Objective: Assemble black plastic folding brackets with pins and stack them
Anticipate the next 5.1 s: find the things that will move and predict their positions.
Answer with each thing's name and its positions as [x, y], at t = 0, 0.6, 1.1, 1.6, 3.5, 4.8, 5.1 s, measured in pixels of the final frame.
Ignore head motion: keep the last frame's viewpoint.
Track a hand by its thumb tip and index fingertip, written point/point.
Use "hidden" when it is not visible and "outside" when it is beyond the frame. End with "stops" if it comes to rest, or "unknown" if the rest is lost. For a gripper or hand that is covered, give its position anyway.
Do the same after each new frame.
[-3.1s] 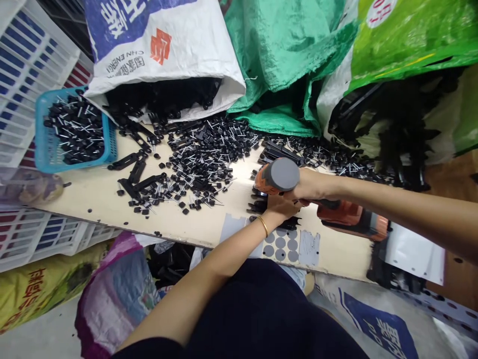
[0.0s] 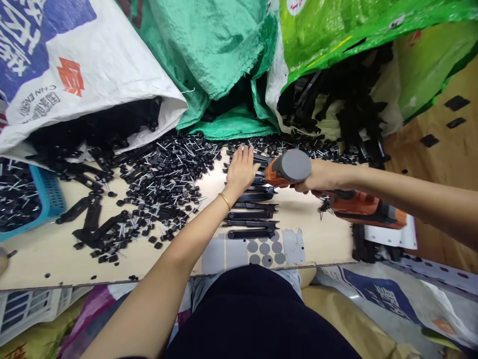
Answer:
orange and black cordless power tool: [329, 187] [337, 215] [349, 241] [333, 240] [411, 269] [414, 267] [414, 267]
black folding bracket: [252, 234] [252, 234] [252, 234] [252, 234] [252, 241] [267, 292] [243, 251]
left hand: [258, 163]/[251, 148] [257, 185]/[253, 164] [260, 199]/[258, 180] [257, 205]/[259, 187] [274, 239]/[275, 234] [280, 289]/[277, 276] [250, 244]/[251, 238]
right hand: [298, 191]/[291, 187] [303, 219]/[291, 207] [308, 240]/[293, 221] [300, 242]/[288, 227] [381, 279]/[390, 258] [277, 258]/[282, 255] [272, 187]/[272, 184]

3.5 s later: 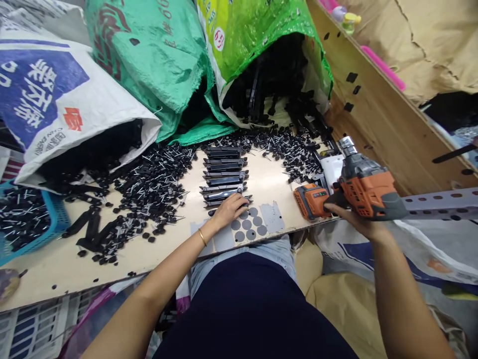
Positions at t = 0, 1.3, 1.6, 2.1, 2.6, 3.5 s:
black folding bracket: [228, 210] [238, 232] [218, 211] [207, 199] [198, 187] hidden
stack of folded black brackets: [225, 174] [225, 174] [225, 174] [222, 177] [218, 175] [154, 273]
left hand: [249, 207]/[250, 204] [247, 232]/[249, 229] [220, 206]/[226, 207] unknown
right hand: [335, 212]/[342, 196] [247, 216]/[255, 216] [234, 163]/[236, 163] [225, 167]/[233, 157] [221, 160]/[229, 162] [162, 279]/[164, 245]

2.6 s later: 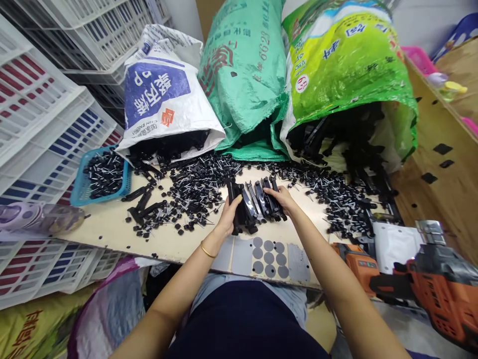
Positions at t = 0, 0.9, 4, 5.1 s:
stack of folded black brackets: [258, 201] [194, 267] hidden hidden
left hand: [241, 198]/[240, 192] [170, 295]/[177, 268] [228, 199]/[227, 177] [199, 181]/[197, 175]
right hand: [265, 188]/[270, 191] [186, 286]/[194, 251] [252, 144]/[254, 136] [267, 231]/[267, 224]

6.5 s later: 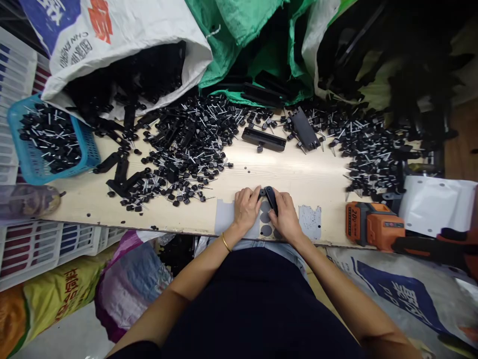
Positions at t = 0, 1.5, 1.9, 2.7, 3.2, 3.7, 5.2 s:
black plastic bracket base: [271, 199] [273, 201] [272, 201] [272, 205] [271, 205] [266, 193] [280, 210]
black forked bracket arm: hidden hidden hidden hidden [362, 166] [271, 184] [326, 181]
left hand: [262, 197]/[262, 187] [269, 197]/[273, 183] [269, 197]/[269, 184] [261, 196]/[263, 180] [261, 198]/[261, 175] [264, 191]/[265, 181] [280, 217]/[285, 205]

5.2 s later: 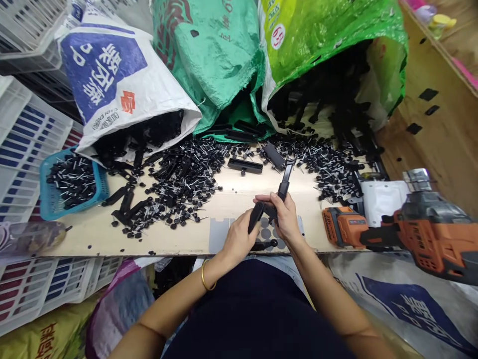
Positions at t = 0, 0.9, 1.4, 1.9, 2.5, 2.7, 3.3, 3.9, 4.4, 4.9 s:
black plastic bracket base: [257, 214] [260, 224] [260, 220] [254, 210] [247, 208] [247, 208] [247, 211] [246, 213] [242, 206] [242, 207]
black forked bracket arm: [284, 186] [279, 195] [282, 195] [285, 207] [286, 203] [284, 205] [284, 211] [285, 211] [282, 219] [283, 220]
left hand: [259, 222]/[262, 211] [252, 235]/[253, 225] [254, 230]/[255, 224] [255, 215]/[260, 204] [225, 192]/[225, 189] [228, 200]/[226, 199] [230, 208]/[230, 208] [222, 215]/[222, 203] [241, 222]/[226, 204] [246, 216]/[230, 201]
right hand: [272, 192]/[274, 195] [266, 202]/[265, 210] [269, 200]/[266, 208] [298, 171]/[300, 165] [270, 199]/[273, 196] [266, 204]/[268, 201] [269, 220]/[262, 209] [266, 223]/[265, 206] [251, 209]/[234, 195] [250, 209]/[235, 195]

